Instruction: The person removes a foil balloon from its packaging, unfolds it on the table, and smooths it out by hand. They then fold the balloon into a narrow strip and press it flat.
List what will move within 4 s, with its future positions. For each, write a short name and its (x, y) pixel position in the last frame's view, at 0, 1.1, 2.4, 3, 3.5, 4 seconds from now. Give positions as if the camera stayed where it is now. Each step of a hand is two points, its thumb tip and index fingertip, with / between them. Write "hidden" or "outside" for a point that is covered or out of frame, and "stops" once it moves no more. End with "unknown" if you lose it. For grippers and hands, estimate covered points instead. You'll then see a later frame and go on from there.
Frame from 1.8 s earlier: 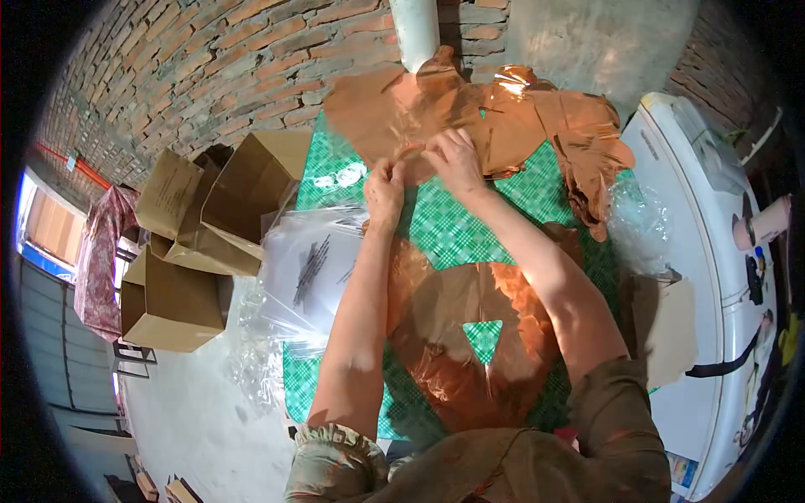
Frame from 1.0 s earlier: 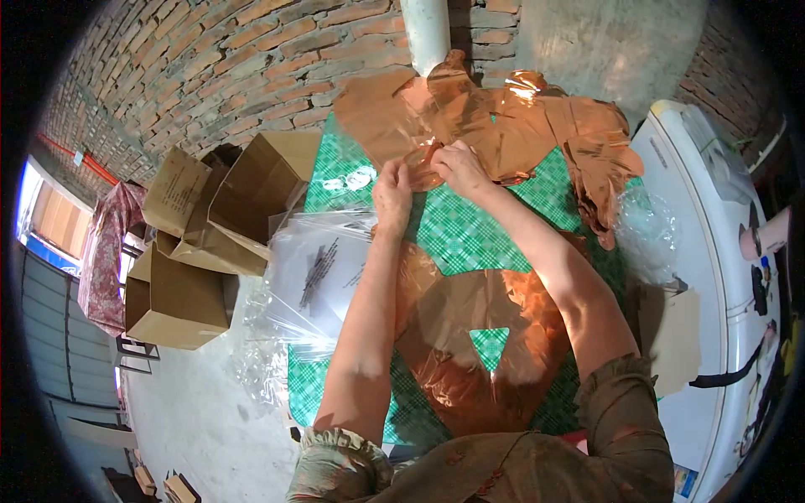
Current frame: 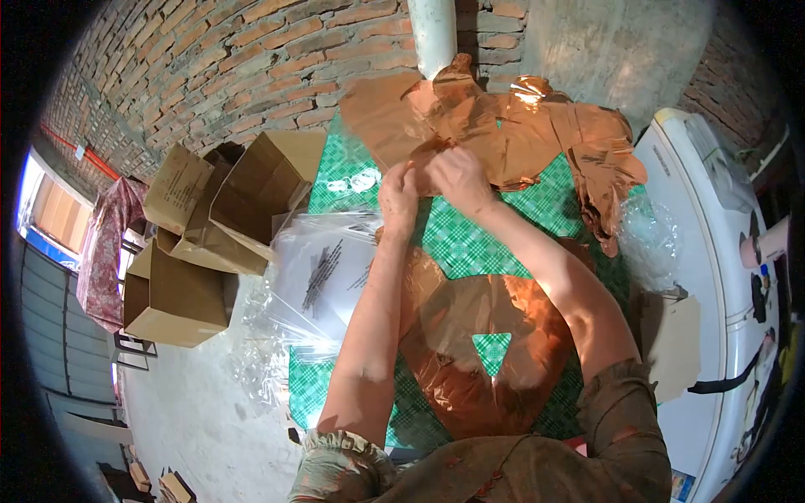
copper foil balloon: (392, 128) (387, 119) (389, 121) (382, 115) (298, 111) (197, 289)
left hand: (411, 169)/(408, 163) (393, 147)/(394, 146) (373, 110)/(376, 105) (368, 110)/(371, 104) (239, 126)/(248, 121) (151, 287)/(157, 293)
right hand: (432, 173)/(436, 170) (416, 181)/(421, 169) (432, 159)/(440, 154) (420, 151)/(419, 138) (399, 162)/(403, 138) (394, 157)/(398, 134)

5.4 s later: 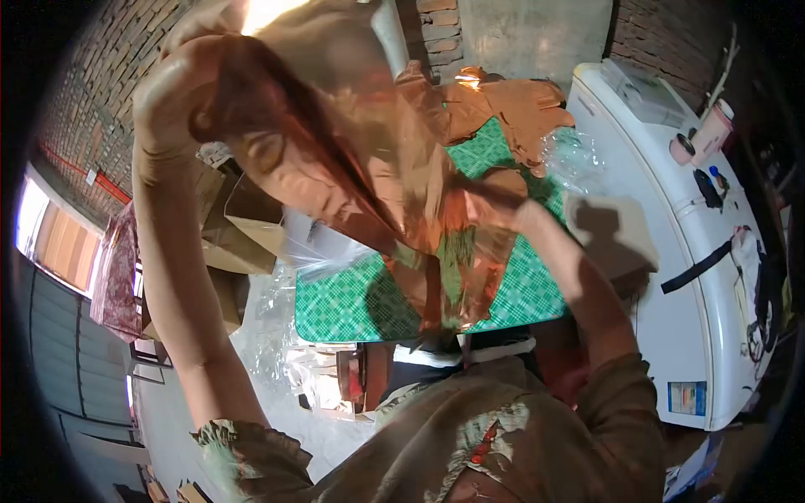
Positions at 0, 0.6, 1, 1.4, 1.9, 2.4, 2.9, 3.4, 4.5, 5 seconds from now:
copper foil balloon: (352, 151) (390, 249) (454, 282) (469, 287) (450, 288) (461, 284) (472, 257) (485, 249) (457, 250) (454, 246)
left hand: (174, 65)/(206, 49) (236, 259)/(276, 253) (323, 330)/(357, 321) (418, 361)/(410, 341) (431, 280)/(423, 251) (451, 259)/(450, 250) (443, 296)/(439, 291) (444, 351)/(449, 352) (440, 342)/(445, 341) (430, 333)/(418, 320)
right hand: (457, 187)/(435, 192) (491, 220)/(487, 225) (509, 231)/(510, 225) (498, 244)/(496, 229) (476, 260)/(461, 240) (474, 258)/(467, 240) (475, 204)/(484, 197) (498, 160)/(510, 156) (438, 172)/(439, 167) (429, 174)/(430, 169)

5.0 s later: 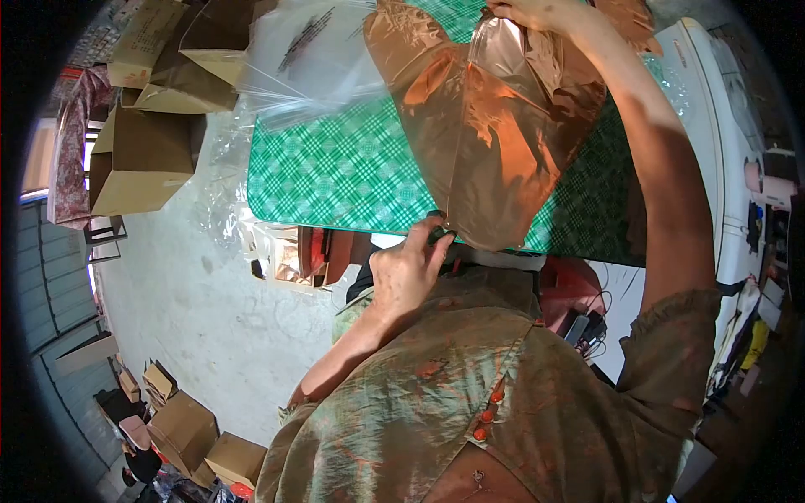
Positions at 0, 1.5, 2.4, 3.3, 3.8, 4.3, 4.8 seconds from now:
left hand: (448, 238)/(436, 217) (447, 233)/(443, 220) (437, 235)/(441, 212) (442, 236)/(444, 212) (445, 142)/(453, 102) (449, 111)/(459, 80) (448, 112)/(460, 79)
right hand: (499, 15)/(499, 10) (491, 24)/(483, 4) (532, 220)/(547, 183) (518, 222)/(531, 183) (527, 168)/(539, 121) (498, 126)/(507, 83) (496, 125)/(501, 86)

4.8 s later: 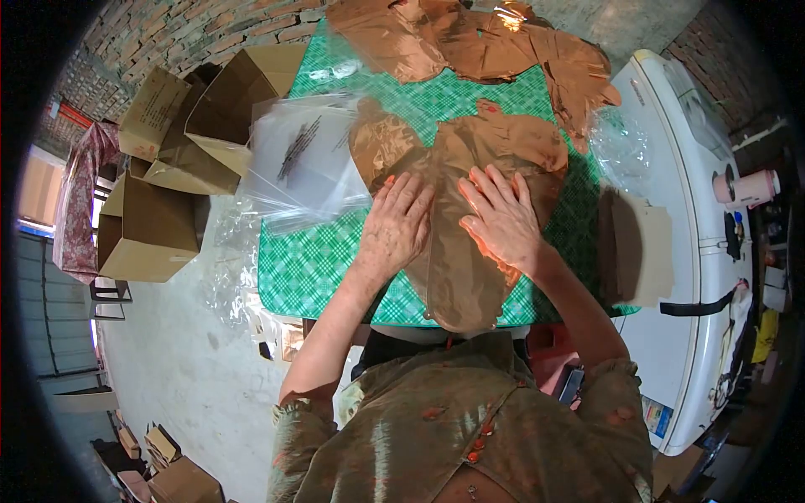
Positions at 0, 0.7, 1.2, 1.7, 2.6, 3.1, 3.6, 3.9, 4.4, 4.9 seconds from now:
copper foil balloon: (579, 88) (579, 88) (579, 88) (579, 88) (578, 82) (576, 79) (593, 96) (567, 140) (568, 84) (536, 59)
left hand: (423, 215)/(430, 185) (423, 213)/(425, 184) (424, 214)/(424, 187) (423, 219)/(438, 188) (424, 219)/(436, 182) (412, 210)/(417, 185) (460, 194)/(458, 159) (542, 112)/(549, 129) (571, 49)/(573, 66) (532, 42)/(520, 82)
right hand: (466, 219)/(467, 183) (440, 194)/(433, 164) (444, 193)/(439, 161) (455, 189)/(452, 154) (564, 94)/(565, 93) (601, 45)/(607, 48) (620, 71)/(627, 71) (561, 162)/(565, 152) (612, 126)/(595, 132) (625, 32)/(623, 29)

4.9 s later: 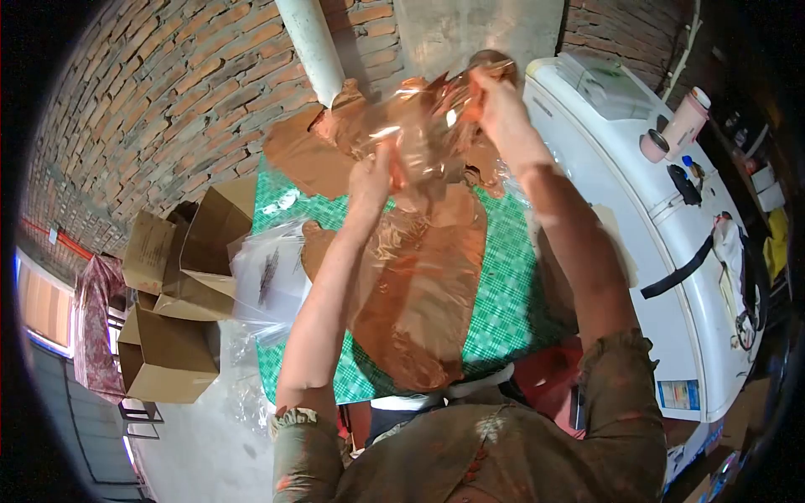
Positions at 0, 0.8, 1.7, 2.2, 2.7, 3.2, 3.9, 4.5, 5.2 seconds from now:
copper foil balloon: (415, 141) (145, 251) (260, 244) (234, 324) (265, 449) (264, 458) (259, 343) (428, 321) (425, 323)
crumpled copper foil balloon: (481, 107) (484, 154) (441, 167) stops
left hand: (388, 139)/(398, 174) (125, 276)/(123, 263) (226, 237)/(246, 231) (189, 304)/(202, 285) (280, 391)/(279, 386) (233, 377)/(226, 360) (172, 316)/(163, 299) (392, 413)/(395, 407) (421, 409)/(425, 407)
right hand: (476, 70)/(475, 68) (487, 85)/(484, 84) (377, 317)/(374, 331) outside (358, 377)/(318, 333) (317, 387)/(310, 366) (424, 268)/(418, 260) (479, 152)/(474, 152) (412, 215)/(416, 212)

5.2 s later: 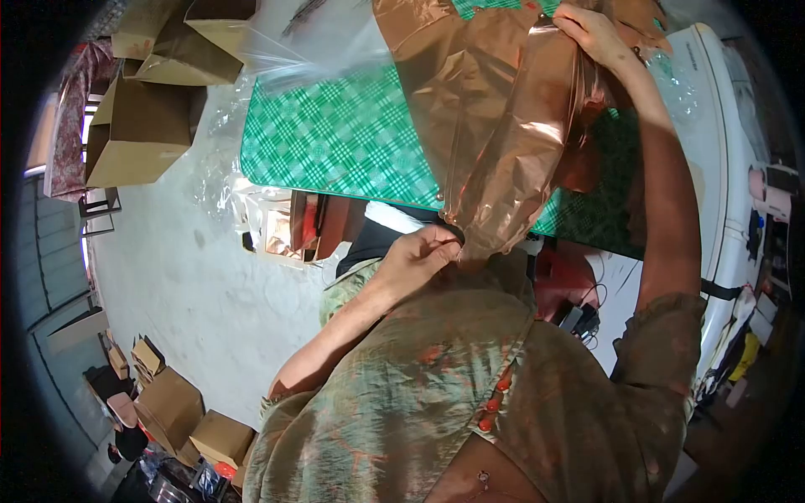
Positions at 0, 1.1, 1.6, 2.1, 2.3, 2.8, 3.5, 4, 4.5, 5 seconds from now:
copper foil balloon: (535, 138) (528, 139) (527, 138) (522, 136) (522, 135) (518, 136) (527, 120) (532, 113) (521, 106) (516, 105)
left hand: (454, 246)/(455, 245) (438, 218)/(426, 211) (432, 211)/(426, 193) (434, 209)/(432, 192) (433, 207)/(432, 193) (434, 209)/(429, 189) (432, 213)/(442, 187) (454, 192)/(464, 171) stops
right hand: (559, 22)/(561, 24) (554, 24)/(559, 28) (554, 23)/(560, 28) (551, 20)/(558, 25) (549, 19)/(557, 24) (541, 18)/(553, 23) (537, 12)/(542, 13) (535, 7)/(541, 8) outside (504, 2)/outside

